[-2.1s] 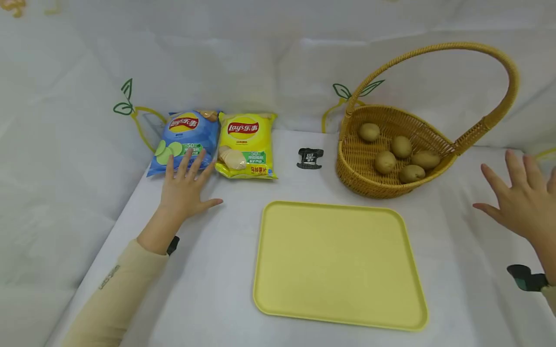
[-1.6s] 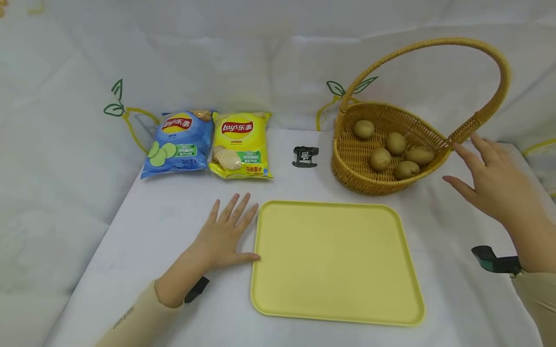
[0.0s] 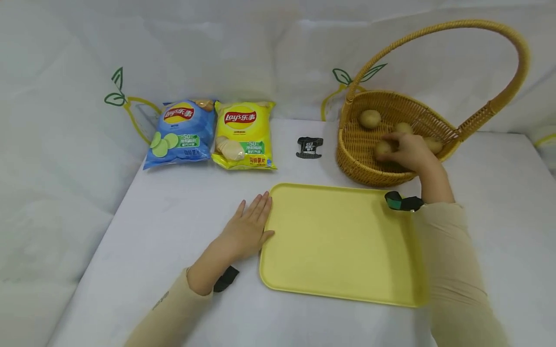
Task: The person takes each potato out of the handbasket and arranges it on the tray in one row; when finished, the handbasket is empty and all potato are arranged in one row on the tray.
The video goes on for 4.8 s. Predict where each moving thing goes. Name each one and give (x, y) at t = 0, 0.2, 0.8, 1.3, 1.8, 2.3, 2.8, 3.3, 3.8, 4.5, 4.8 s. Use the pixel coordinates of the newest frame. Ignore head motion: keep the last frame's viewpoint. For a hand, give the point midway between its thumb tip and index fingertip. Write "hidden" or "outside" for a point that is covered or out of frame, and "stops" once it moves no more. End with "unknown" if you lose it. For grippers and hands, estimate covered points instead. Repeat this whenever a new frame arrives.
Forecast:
brown potato: (383, 150) (384, 145) (385, 135) (358, 146) (318, 164) (296, 190) (286, 193) stops
right hand: (388, 144) (388, 140) (392, 132) (365, 146) (322, 165) (299, 190) (298, 192) (301, 191) (317, 183) (383, 153) (407, 148)

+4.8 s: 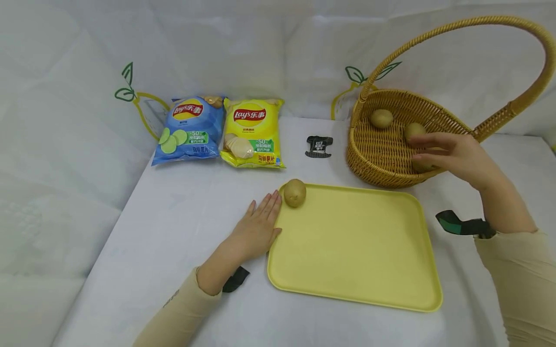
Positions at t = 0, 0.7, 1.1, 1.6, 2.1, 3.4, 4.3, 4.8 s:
brown potato: (423, 164) (423, 164) (424, 163) (420, 164) (418, 162) (388, 159) (343, 166) (319, 185)
right hand: (421, 149) (429, 157) (428, 159) (424, 157) (425, 158) (399, 157) (351, 167) (325, 183)

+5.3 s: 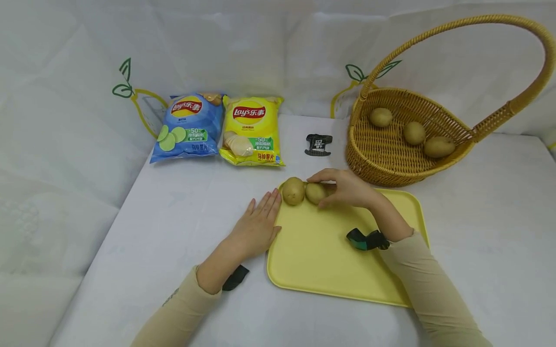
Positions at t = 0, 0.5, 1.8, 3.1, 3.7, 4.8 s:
brown potato: (440, 147) (440, 147) (440, 147) (440, 147) (436, 147) (399, 153)
right hand: (320, 195) (324, 192) (353, 169) (431, 139) (439, 142) (405, 148)

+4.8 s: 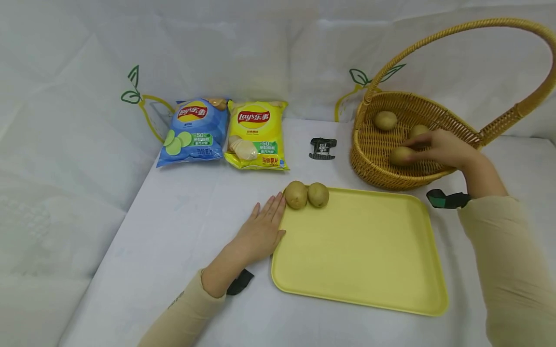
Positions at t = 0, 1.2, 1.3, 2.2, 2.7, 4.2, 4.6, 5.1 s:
brown potato: (403, 156) (383, 154) (382, 155) (349, 189) (342, 197) stops
right hand: (410, 151) (394, 152) (395, 154) (359, 188) (348, 200) (350, 198) (357, 193) (396, 156)

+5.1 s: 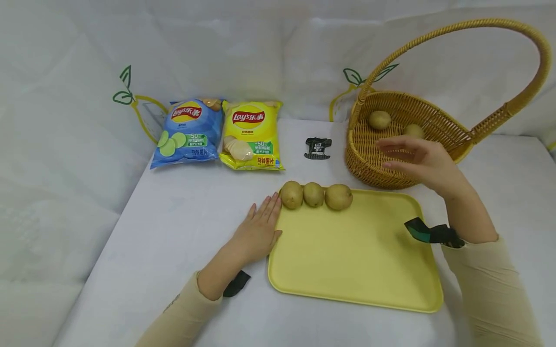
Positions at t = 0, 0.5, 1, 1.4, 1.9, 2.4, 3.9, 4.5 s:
brown potato: (414, 134) (414, 134) (413, 135) (411, 137) (402, 145) (402, 145) (388, 171) (380, 192)
right hand: (390, 155) (415, 126) (421, 125) (416, 131) (409, 140) (406, 141) (394, 172) (387, 194)

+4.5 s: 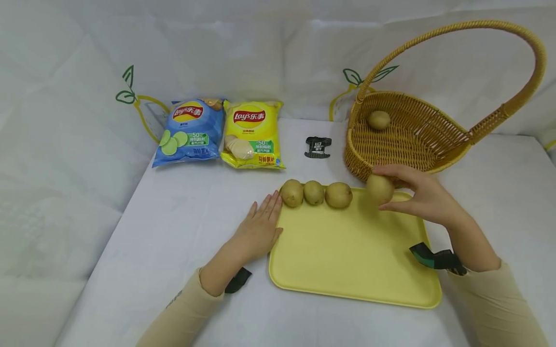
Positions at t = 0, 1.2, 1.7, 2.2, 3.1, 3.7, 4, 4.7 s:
brown potato: (379, 190) (363, 200) stops
right hand: (386, 192) (368, 200) (375, 198) (388, 168) (392, 111) (394, 107) (388, 112) (384, 125)

